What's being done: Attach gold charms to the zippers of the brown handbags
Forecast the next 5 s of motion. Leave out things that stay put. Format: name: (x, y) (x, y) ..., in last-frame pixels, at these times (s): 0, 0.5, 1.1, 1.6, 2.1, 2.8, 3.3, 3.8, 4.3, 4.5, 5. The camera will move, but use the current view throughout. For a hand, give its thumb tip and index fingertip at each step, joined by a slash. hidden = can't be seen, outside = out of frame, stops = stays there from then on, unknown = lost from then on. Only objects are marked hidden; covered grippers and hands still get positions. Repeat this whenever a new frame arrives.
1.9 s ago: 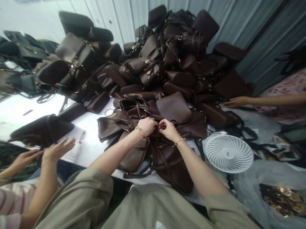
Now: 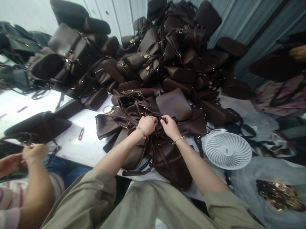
right hand: (160, 121)/(160, 119) (156, 124)/(158, 123) (158, 125)/(158, 125) (159, 125)/(159, 125) (157, 127)/(159, 127) (157, 126)/(157, 127) (158, 127)/(158, 127) stops

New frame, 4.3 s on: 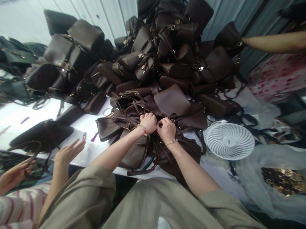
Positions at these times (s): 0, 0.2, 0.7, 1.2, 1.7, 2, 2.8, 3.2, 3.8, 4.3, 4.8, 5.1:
bunch of brown handbags with straps: (131, 126) (131, 126) (131, 126) (131, 126) (131, 126) (131, 126) (131, 126) (131, 126) (131, 126) (129, 126) (136, 126) (137, 125)
dark tie strip: hidden hidden hidden hidden hidden hidden (158, 125) (160, 125) (157, 124) (289, 57) (268, 121) hidden
left hand: (156, 122)/(155, 123) (156, 122)/(155, 123) (155, 121)/(156, 123) (155, 119)/(155, 122) (155, 119)/(155, 122) (155, 120)/(155, 122) (154, 125)/(156, 123) (156, 126)/(158, 125) (150, 116)/(151, 116) (149, 120)/(147, 116) (135, 169)/(131, 154) (127, 158)/(129, 151)
right hand: (159, 124)/(158, 125) (159, 126)/(159, 126) (160, 125)/(159, 126) (158, 124)/(159, 125) (159, 124)/(160, 125) (159, 124)/(159, 125) (159, 126)/(159, 127) (163, 126)/(162, 126) (158, 127)/(160, 126) outside (257, 124)/(262, 115) (174, 179)/(181, 159)

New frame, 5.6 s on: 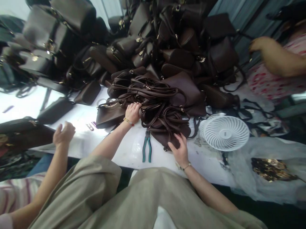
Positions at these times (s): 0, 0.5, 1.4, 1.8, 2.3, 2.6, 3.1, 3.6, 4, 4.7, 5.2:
brown handbag: (170, 135) (172, 144) (164, 151) (160, 138) (154, 146) (164, 145) (166, 146) (167, 146) (165, 147) stops
teal-handled pliers: (147, 146) (147, 146) (147, 146) (147, 146) (147, 146) (147, 146) (147, 146) (147, 146) (139, 139) (137, 172) (155, 157)
round gold charm: hidden hidden hidden hidden (275, 168) (180, 163) (177, 149) (175, 154) (175, 154) (172, 155) (168, 154)
left hand: (141, 111)/(142, 106) (141, 146)/(142, 141) (171, 159)/(174, 158) (167, 148)/(162, 147) (169, 159)/(165, 154) (172, 158)/(172, 151) (173, 162)/(174, 156) (178, 134)/(175, 133) (139, 149)/(137, 144) (131, 186)/(134, 181) (142, 169)/(152, 168)
right hand: (171, 142)/(174, 134) (179, 137)/(168, 132) (197, 163)/(201, 152) (264, 164)/(265, 163) (296, 179)/(290, 172) (187, 165)/(184, 164) (177, 153)/(175, 154) (176, 156)/(175, 155) (175, 155)/(176, 154) (176, 157)/(176, 155) (177, 158)/(176, 158)

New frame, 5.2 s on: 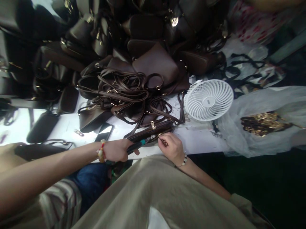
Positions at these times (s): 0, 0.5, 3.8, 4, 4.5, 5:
brown handbag: (155, 66) (155, 66) (157, 129) (156, 134) (155, 138) (154, 132)
teal-handled pliers: (139, 145) (138, 148) (118, 142) stops
round gold charm: (161, 137) (160, 136) (91, 7) stops
right hand: (161, 139)/(159, 140) (161, 139)/(159, 141) (158, 144)/(154, 147) (155, 157)/(154, 148) (164, 132)/(166, 122) (165, 136)/(166, 130)

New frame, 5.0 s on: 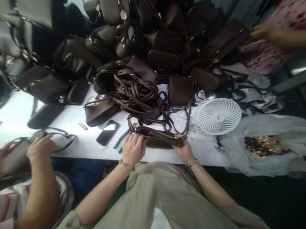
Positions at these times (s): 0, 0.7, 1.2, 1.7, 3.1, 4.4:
brown handbag: (159, 137) (149, 138) (149, 136) (153, 133) (161, 138) (160, 138)
round gold charm: hidden hidden (274, 142) (189, 155) (179, 143) (176, 145)
left hand: (146, 142)/(146, 138) (159, 148)/(157, 148) (161, 149)/(159, 144) (162, 145)/(160, 139) (173, 159)/(172, 142) unknown
right hand: (172, 143)/(173, 137) (253, 148)/(249, 142) (276, 150)/(278, 150) (196, 148)/(192, 145) (177, 141)/(177, 142) (174, 146)/(173, 145)

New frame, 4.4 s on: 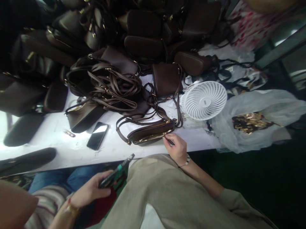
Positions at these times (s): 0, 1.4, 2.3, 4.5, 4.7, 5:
brown handbag: (151, 133) (151, 133) (160, 129) hidden hidden hidden
brown handbag: (167, 78) (167, 78) (167, 78) (173, 44) (175, 80) (157, 128)
teal-handled pliers: hidden (148, 152) (153, 150) hidden hidden (115, 150)
right hand: (165, 139)/(164, 138) (168, 139)/(166, 140) (166, 141)/(165, 140) (155, 12)/(168, 36) (184, 84)/(178, 77) (180, 136)/(178, 122)

